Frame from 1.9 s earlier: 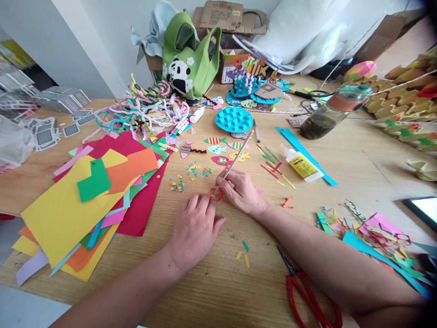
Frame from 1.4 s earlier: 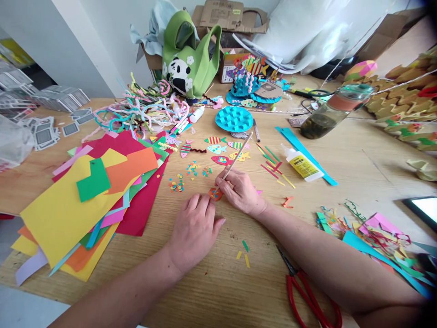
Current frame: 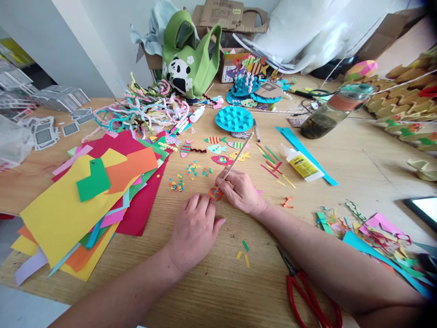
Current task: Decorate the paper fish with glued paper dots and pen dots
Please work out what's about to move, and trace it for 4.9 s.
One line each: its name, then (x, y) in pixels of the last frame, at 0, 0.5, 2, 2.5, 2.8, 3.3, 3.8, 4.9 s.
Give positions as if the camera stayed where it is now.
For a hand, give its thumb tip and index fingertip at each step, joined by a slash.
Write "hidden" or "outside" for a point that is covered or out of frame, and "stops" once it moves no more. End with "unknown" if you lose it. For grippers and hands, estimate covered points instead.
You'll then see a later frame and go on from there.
right hand: (218, 179)/(219, 190) (218, 179)/(220, 190) (219, 179)/(220, 191) (219, 179)/(220, 191) (219, 180)/(221, 191) (219, 179)/(220, 190) (219, 178)/(221, 189) (222, 171)/(221, 182)

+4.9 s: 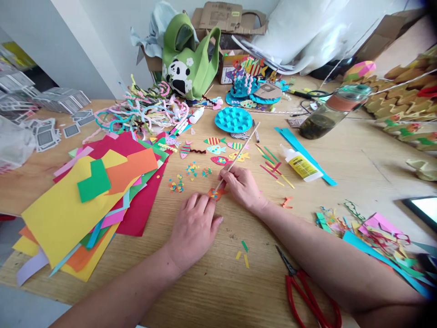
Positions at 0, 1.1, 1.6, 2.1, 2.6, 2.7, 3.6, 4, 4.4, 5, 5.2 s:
thin wooden stick: (238, 157) (245, 155) (257, 166) (263, 173) (261, 199) (262, 198) (262, 199) (259, 200) (262, 201) (257, 203) (258, 199)
orange paper fish: (216, 194) (216, 194) (215, 194) (215, 194) (215, 196) (214, 196) (216, 196) (215, 198) (218, 197) (204, 174) (205, 177)
left hand: (219, 217)/(217, 203) (219, 216)/(216, 202) (219, 214)/(216, 204) (218, 214)/(216, 203) (211, 204)/(212, 203) (212, 203)/(209, 197) (208, 198)/(211, 194) (208, 195)/(206, 197) (206, 193)/(208, 196) (200, 176)/(195, 179) (203, 177)/(200, 181)
right hand: (221, 172)/(221, 182) (224, 168)/(222, 179) (226, 172)/(221, 181) (227, 175)/(219, 179) (224, 177)/(215, 177) (224, 177)/(216, 177) (226, 178)/(217, 178) (226, 179)/(217, 180) (227, 178)/(218, 179) (209, 184)/(209, 189) (210, 183)/(213, 189)

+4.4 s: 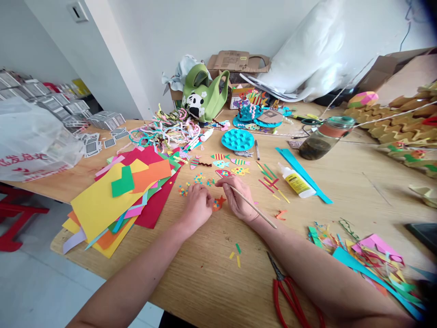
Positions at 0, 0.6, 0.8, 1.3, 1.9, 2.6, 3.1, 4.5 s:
thin wooden stick: (251, 206) (247, 206) (248, 204) (246, 202) (246, 203) (245, 199) (245, 198) (251, 197)
orange paper fish: (218, 203) (207, 181) (208, 183) (208, 187) (208, 188) (208, 188) (208, 189) (216, 206)
left hand: (210, 199)/(210, 201) (203, 181)/(200, 184) (205, 181)/(203, 186) (207, 185)/(208, 190) (208, 186)/(208, 192) (208, 186)/(209, 193) (207, 186)/(208, 192) (212, 205)/(212, 200)
right hand: (225, 185)/(218, 185) (210, 188)/(210, 193) (211, 188)/(213, 194) (210, 189)/(212, 195) (209, 190)/(212, 196) (210, 190)/(212, 195) (210, 191)/(211, 196) (221, 183)/(222, 184)

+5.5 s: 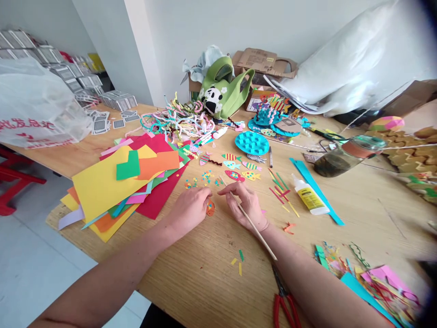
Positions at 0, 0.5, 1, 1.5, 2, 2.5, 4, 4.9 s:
thin wooden stick: (254, 227) (241, 225) (262, 191) (251, 173) (250, 174) (254, 181) (243, 184) (243, 184)
left hand: (204, 199)/(212, 199) (199, 198)/(207, 200) (208, 222)/(212, 223) (211, 223)/(217, 222) (212, 223)/(216, 220) (211, 222)/(215, 222) (208, 220)/(215, 221) (208, 220)/(215, 220)
right hand: (228, 195)/(222, 194) (220, 200)/(214, 200) (232, 182)/(228, 181) (227, 178)/(224, 183) (226, 178)/(224, 184) (230, 192)/(228, 200) (223, 196)/(224, 205) (224, 196)/(224, 205)

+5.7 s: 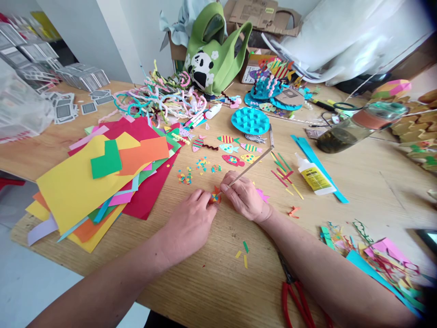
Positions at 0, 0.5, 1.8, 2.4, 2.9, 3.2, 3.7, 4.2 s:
thin wooden stick: (245, 170) (244, 170) (242, 168) (250, 161) (255, 160) (252, 160) (268, 161) (260, 166)
left hand: (206, 214)/(214, 213) (206, 214)/(213, 213) (205, 213)/(214, 211) (209, 208)/(216, 205) (208, 209)/(216, 207) (207, 209)/(216, 206) (205, 207)/(216, 206) (200, 205)/(215, 211)
right hand: (224, 187)/(225, 197) (224, 187)/(225, 196) (224, 185)/(226, 194) (230, 175)/(228, 186) (230, 164)/(225, 167) (229, 165)/(224, 167) (236, 166)/(231, 172) (231, 179)/(228, 189)

